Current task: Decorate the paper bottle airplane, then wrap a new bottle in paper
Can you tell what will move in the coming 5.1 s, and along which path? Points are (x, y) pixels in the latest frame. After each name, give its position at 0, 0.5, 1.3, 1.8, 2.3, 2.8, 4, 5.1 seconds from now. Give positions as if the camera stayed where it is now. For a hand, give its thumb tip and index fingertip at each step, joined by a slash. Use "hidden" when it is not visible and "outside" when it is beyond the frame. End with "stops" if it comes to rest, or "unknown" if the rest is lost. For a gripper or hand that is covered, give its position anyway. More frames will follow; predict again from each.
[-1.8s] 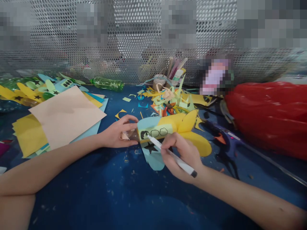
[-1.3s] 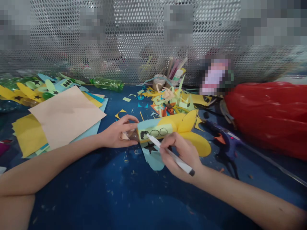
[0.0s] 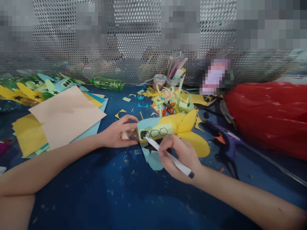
right hand: (162, 150)/(163, 153) (164, 149)/(164, 153) (160, 149)/(159, 145) (158, 148)/(161, 148) (157, 148)/(160, 148) (157, 147)/(159, 147) (159, 147)/(161, 150) (159, 147)/(161, 148)

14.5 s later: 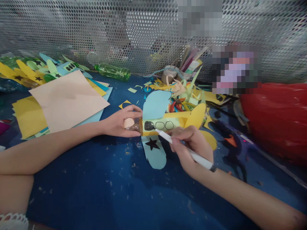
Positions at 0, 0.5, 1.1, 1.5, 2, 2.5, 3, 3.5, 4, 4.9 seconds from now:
white marker with black end: (185, 150) (185, 149) (183, 146) (183, 146) (182, 147) (182, 148) (181, 147) (181, 177) (200, 144) (203, 182)
right hand: (169, 139)/(175, 144) (170, 139)/(176, 143) (169, 137)/(173, 138) (169, 138)/(173, 139) (167, 138)/(172, 140) (168, 138)/(173, 140) (168, 138)/(172, 139) (163, 164)/(167, 165) (179, 129)/(185, 134) (193, 181)/(180, 165)

